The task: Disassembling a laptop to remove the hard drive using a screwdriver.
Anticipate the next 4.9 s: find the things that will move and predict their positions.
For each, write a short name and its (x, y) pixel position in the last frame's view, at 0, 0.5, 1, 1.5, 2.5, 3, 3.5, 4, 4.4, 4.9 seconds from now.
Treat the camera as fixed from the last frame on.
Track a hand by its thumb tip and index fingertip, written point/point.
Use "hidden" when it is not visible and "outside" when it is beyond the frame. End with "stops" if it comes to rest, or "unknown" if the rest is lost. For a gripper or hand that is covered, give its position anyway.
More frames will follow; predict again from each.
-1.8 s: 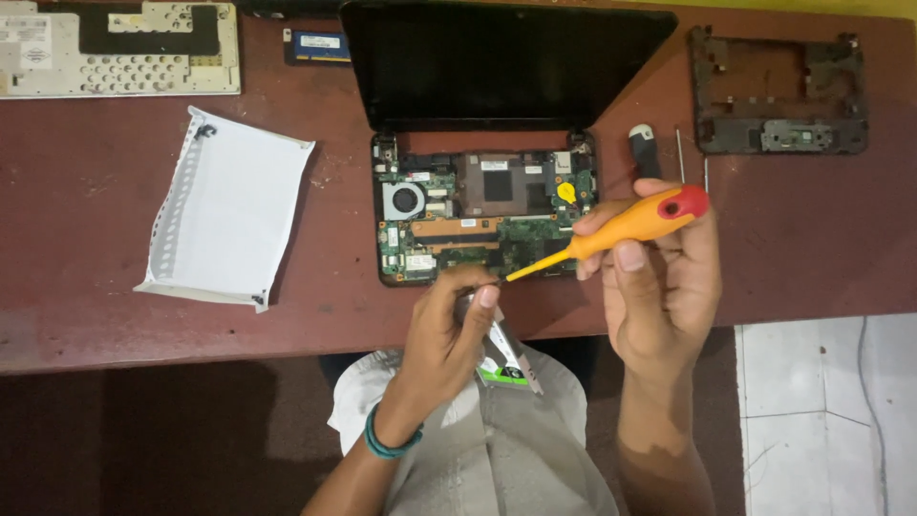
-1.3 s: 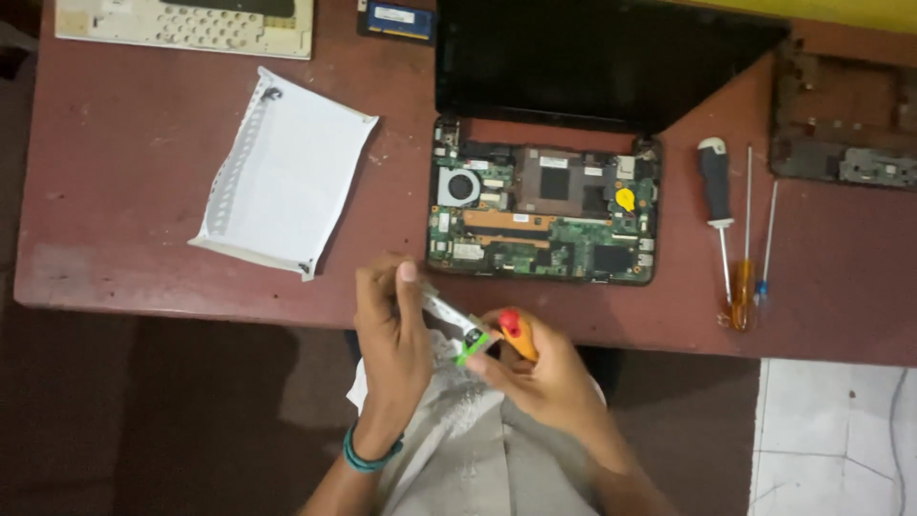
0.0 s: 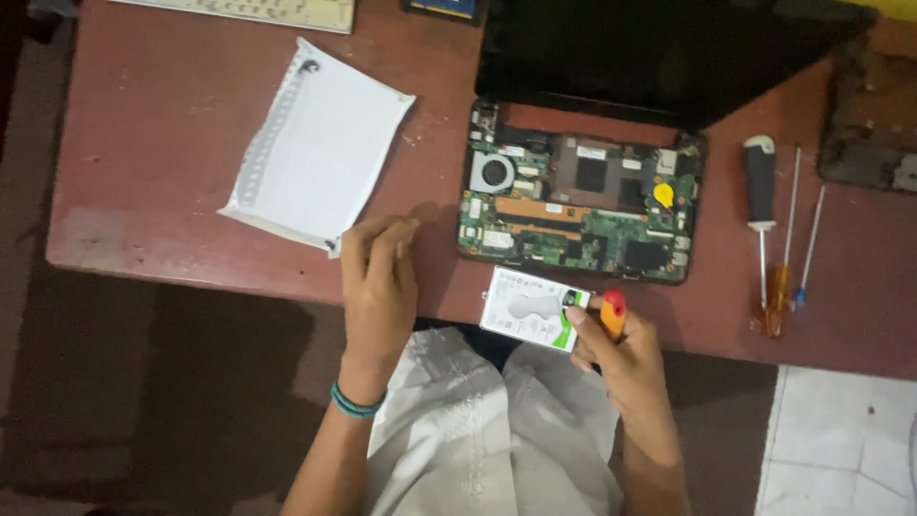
yellow screwdriver with red cap: (612, 317) (636, 313) (775, 311) (663, 296) (582, 316) (682, 284) (731, 271) (744, 284) (776, 273) (757, 263)
hard drive with white and green label: (534, 308) (571, 310) (595, 299) (581, 294) (575, 299) (594, 286) (613, 286) (629, 280) (641, 276) (633, 277)
left hand: (403, 237)/(412, 223) (519, 337)/(562, 320) (570, 319)/(577, 287) (573, 315)/(567, 292) (557, 313)/(554, 299) (596, 302)/(604, 277) (616, 303)/(618, 281) (614, 303)/(623, 280) (629, 305)/(627, 271) (626, 306)/(623, 271)
right hand: (572, 315)/(576, 327) (606, 308)/(620, 330) (843, 312)/(749, 298) (705, 331)/(664, 278) (563, 318)/(598, 243) (684, 309)/(750, 296) (761, 287)/(806, 260) (802, 307)/(811, 288) (799, 274)/outside (796, 272)/(854, 240)

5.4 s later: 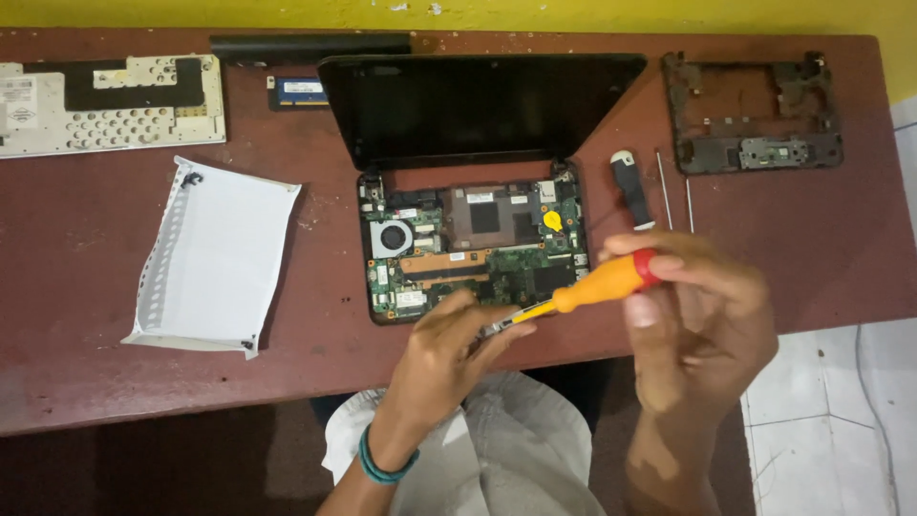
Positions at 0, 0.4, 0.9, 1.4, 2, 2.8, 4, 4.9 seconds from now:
yellow screwdriver with red cap: (593, 287) (606, 300) (591, 280) (588, 288) (572, 309) (564, 307) (599, 283) (579, 352)
hard drive with white and green label: (526, 312) (529, 309) (527, 314) (528, 316) (524, 320) (512, 321) stops
left hand: (525, 343)/(516, 310) (522, 338)/(512, 307) (525, 342)/(513, 311) (525, 343)/(515, 309) (522, 345)/(515, 313) (513, 345)/(507, 317) (501, 335)/(495, 314) (348, 320)/(343, 312)
right hand: (632, 297)/(662, 267) (643, 297)/(687, 281) (632, 283)/(675, 237) (619, 301)/(650, 261) (568, 330)/(622, 290) (537, 325)/(565, 274) (575, 299)/(560, 241) (536, 348)/(545, 322)

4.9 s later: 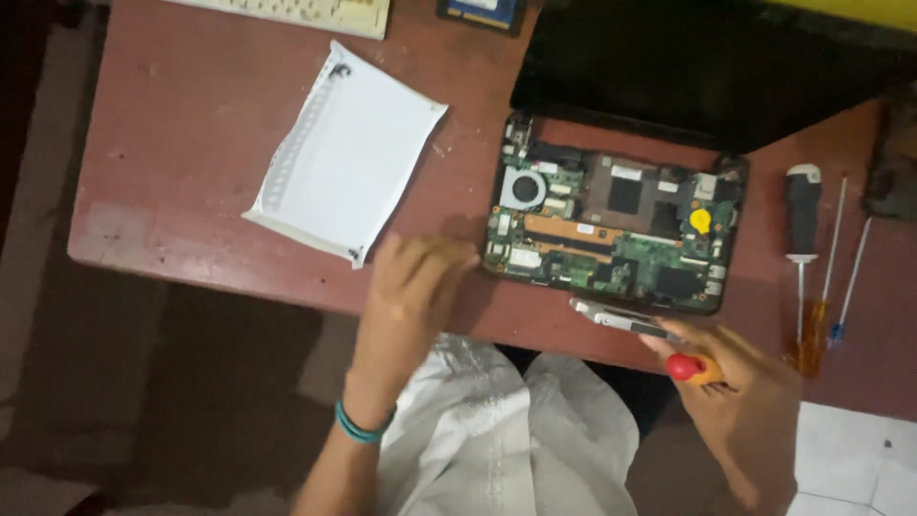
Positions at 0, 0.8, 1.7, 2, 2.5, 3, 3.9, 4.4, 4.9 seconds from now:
yellow screwdriver with red cap: (695, 370) (701, 366) (839, 387) (839, 406) (844, 408) (804, 417) (811, 373) (815, 385) (836, 375)
hard drive with white and green label: (625, 320) (631, 320) (671, 333) (674, 337) (673, 334) stops
left hand: (469, 262)/(470, 252) (433, 249)/(450, 238) (675, 344)/(671, 334) (682, 353)/(676, 336) (679, 345)/(682, 333) (685, 350)/(676, 329) stops
right hand: (645, 350)/(663, 326) (647, 346)/(665, 324) (848, 389)/(772, 364) (835, 408)/(780, 371) (829, 408)/(776, 371) (733, 374)/(763, 363) (829, 401)/(891, 382) (853, 434)/(868, 408) (846, 385)/outside

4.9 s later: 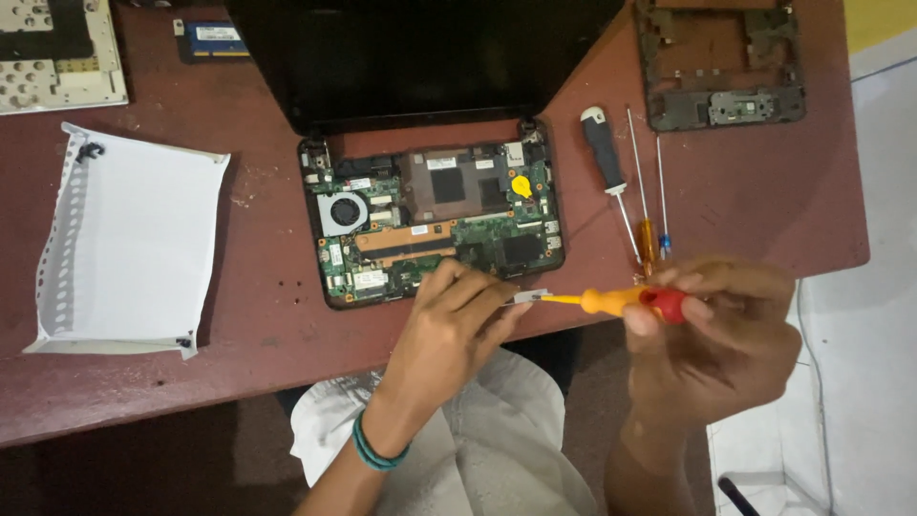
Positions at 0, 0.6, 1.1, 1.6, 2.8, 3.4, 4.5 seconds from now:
yellow screwdriver with red cap: (620, 302) (614, 292) (634, 308) (625, 301) (622, 293) (644, 306) (586, 306)
hard drive with white and green label: (519, 297) (518, 297) (520, 298) (520, 298) (518, 295) (527, 294) (501, 301)
left hand: (528, 312)/(517, 291) (529, 311)/(517, 288) (527, 312)/(519, 291) (527, 312)/(518, 294) (527, 310)/(513, 290) (537, 308)/(528, 287) (465, 325)/(467, 308)
right hand: (632, 308)/(688, 304) (645, 312)/(679, 289) (682, 329)/(709, 310) (669, 333)/(701, 306) (632, 312)/(699, 267) (610, 296)/(735, 277) (535, 307)/(545, 294)

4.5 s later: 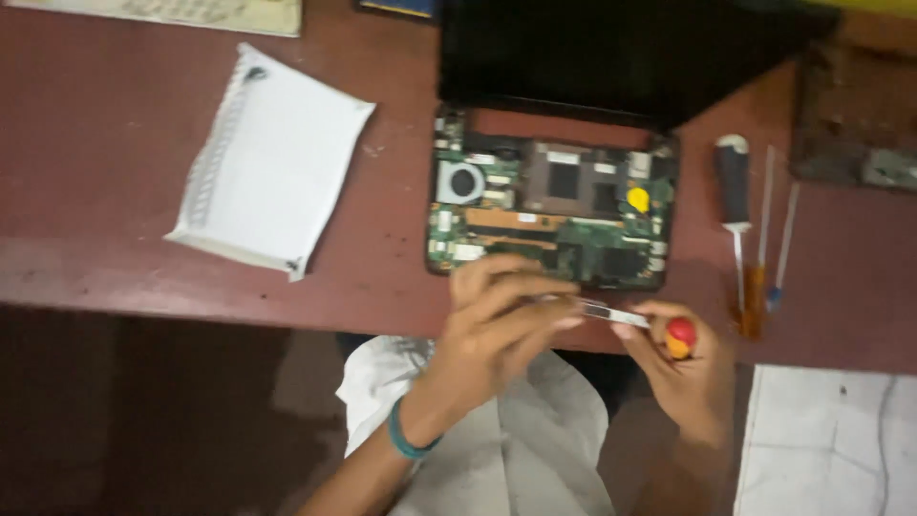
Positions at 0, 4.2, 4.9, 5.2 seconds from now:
yellow screwdriver with red cap: (679, 340) (641, 388) (653, 434) (712, 379)
hard drive with white and green label: (599, 311) (568, 330) (569, 359) (636, 346)
metal drive caddy with dark liner: hidden (518, 315) (513, 353) (441, 303)
left hand: (573, 325)/(583, 308) (535, 431)/(505, 390) (472, 360)/(448, 385) (399, 350)/(396, 353)
right hand: (623, 326)/(635, 316) (597, 358)/(602, 349) (601, 395)/(608, 382) (653, 358)/(686, 357)

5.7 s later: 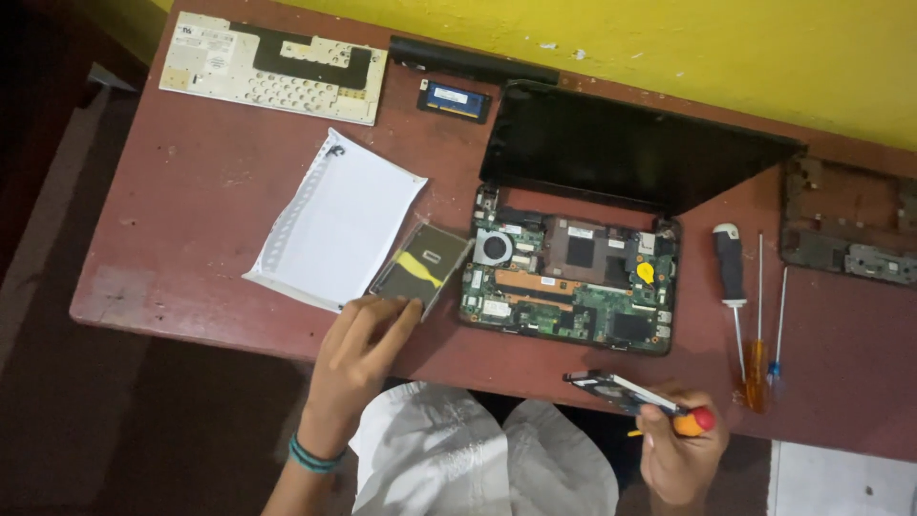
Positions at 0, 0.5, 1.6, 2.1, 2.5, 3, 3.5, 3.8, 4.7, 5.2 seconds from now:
hard drive with white and green label: (626, 393) (622, 398) (619, 401) stops
metal drive caddy with dark liner: (421, 268) (407, 230) (412, 220) stops
folded white paper tray: (340, 224) (322, 224) (318, 216) stops
left hand: (398, 315)/(414, 301) (397, 274)/(410, 253) (401, 315)/(431, 282) (410, 317)/(434, 303) (404, 316)/(430, 293) (407, 309)/(430, 300) (396, 265)/(415, 256) (401, 251)/(417, 245) (384, 248)/(411, 240) (385, 249)/(414, 239)
right hand: (648, 406)/(667, 414) (643, 411)/(662, 421) (638, 411)/(656, 418) stops

